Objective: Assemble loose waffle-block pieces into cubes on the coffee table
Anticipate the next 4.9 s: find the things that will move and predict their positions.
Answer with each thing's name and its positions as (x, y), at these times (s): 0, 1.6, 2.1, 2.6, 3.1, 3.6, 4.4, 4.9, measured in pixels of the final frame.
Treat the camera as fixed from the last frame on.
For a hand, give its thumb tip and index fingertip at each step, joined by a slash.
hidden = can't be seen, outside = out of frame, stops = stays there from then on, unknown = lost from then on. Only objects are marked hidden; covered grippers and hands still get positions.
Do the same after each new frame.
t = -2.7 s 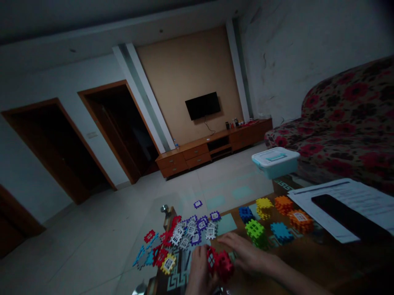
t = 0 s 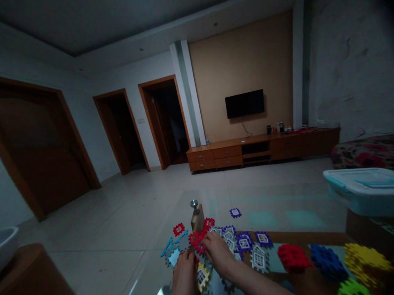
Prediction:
left hand: (193, 264)/(195, 257) (242, 279)/(253, 272) (198, 241)/(201, 234) unknown
right hand: (209, 253)/(201, 249) (259, 268)/(249, 263) (201, 247)/(203, 234) (207, 240)/(203, 242) (253, 275)/(248, 267) outside/(262, 290) outside/(269, 289) (210, 246)/(207, 237)

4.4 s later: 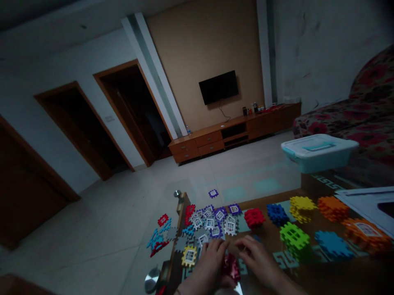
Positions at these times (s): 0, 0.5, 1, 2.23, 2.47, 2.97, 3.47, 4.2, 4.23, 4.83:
red waffle piece: (190, 211) (190, 211) (193, 223) (238, 246) (240, 243) (245, 253) hidden hidden hidden hidden
left hand: (228, 280)/(228, 240) (169, 216)/(169, 211) unknown
right hand: (242, 254)/(233, 251) (187, 231)/(185, 224) (188, 225)/(189, 211) (245, 255)/(242, 263) (248, 259)/(241, 261) (252, 261)/(245, 262) (236, 263)/(229, 258) unknown

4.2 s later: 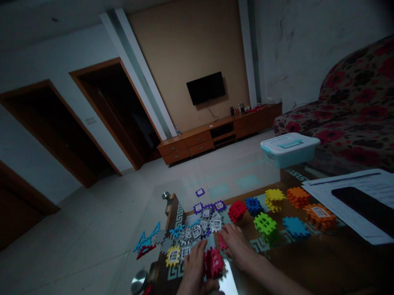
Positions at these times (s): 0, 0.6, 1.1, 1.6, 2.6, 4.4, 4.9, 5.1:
red and pink waffle-block stack: (214, 263) (214, 263) (217, 265) (219, 264) (217, 261) (218, 260) (218, 269) (217, 272)
left hand: (211, 288)/(206, 244) (206, 287)/(204, 243) (208, 282)/(209, 246) (212, 276)/(212, 245) (212, 281)/(208, 243) (219, 279)/(217, 252) (223, 293)/(214, 251) (223, 291)/(214, 254)
right hand: (229, 251)/(220, 240) (231, 260)/(223, 241) (228, 241)/(225, 242) (227, 270)/(224, 261) (226, 270)/(225, 263) (219, 257)/(216, 253) (221, 291)/(220, 276) (221, 293)/(218, 275)

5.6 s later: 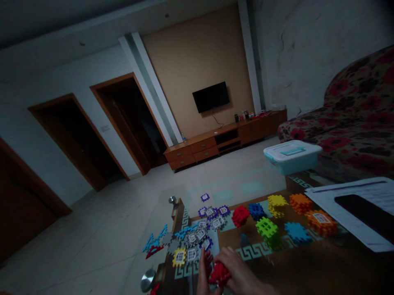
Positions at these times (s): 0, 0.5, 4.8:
red and pink waffle-block stack: (219, 273) (220, 266) (255, 241)
left hand: (225, 286)/(208, 246) (226, 282)/(212, 245) (238, 226)/(238, 200)
right hand: (226, 285)/(214, 270) (225, 285)/(214, 248) unknown

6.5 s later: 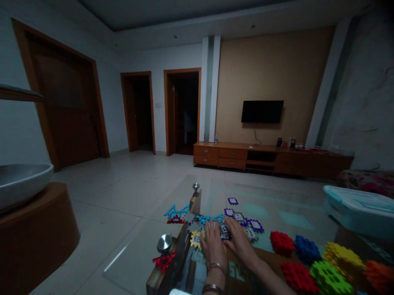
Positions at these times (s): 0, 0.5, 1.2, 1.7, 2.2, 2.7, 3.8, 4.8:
gray waffle-block stack: hidden hidden (239, 265) (242, 266) (234, 264) (239, 266) (237, 258) (234, 259)
gray waffle piece with white window: hidden hidden hidden hidden (253, 231) (252, 244) (248, 242) hidden
left hand: (218, 244)/(220, 225) (212, 240)/(219, 239) (222, 241)/(223, 247) (232, 252)/(237, 258) (213, 246)/(212, 237) (209, 250)/(205, 236) (241, 278)/(234, 239) (210, 242)/(211, 229)
right hand: (231, 242)/(224, 224) (236, 239)/(228, 232) (246, 240)/(238, 226) (244, 248)/(241, 229) (241, 269)/(233, 243) (255, 254)/(247, 243) (247, 250)/(239, 230) (233, 217)/(234, 216)

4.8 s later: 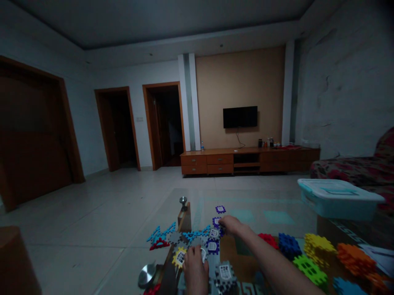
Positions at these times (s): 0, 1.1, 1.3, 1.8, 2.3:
left hand: (198, 263)/(199, 247) (200, 274)/(207, 246) (201, 270)/(208, 245) (198, 265)/(204, 248) (193, 266)/(200, 251)
right hand: (221, 228)/(221, 228) (225, 262)/(220, 252) (225, 263)/(220, 253) (232, 233)/(223, 227) (213, 247)/(207, 235)

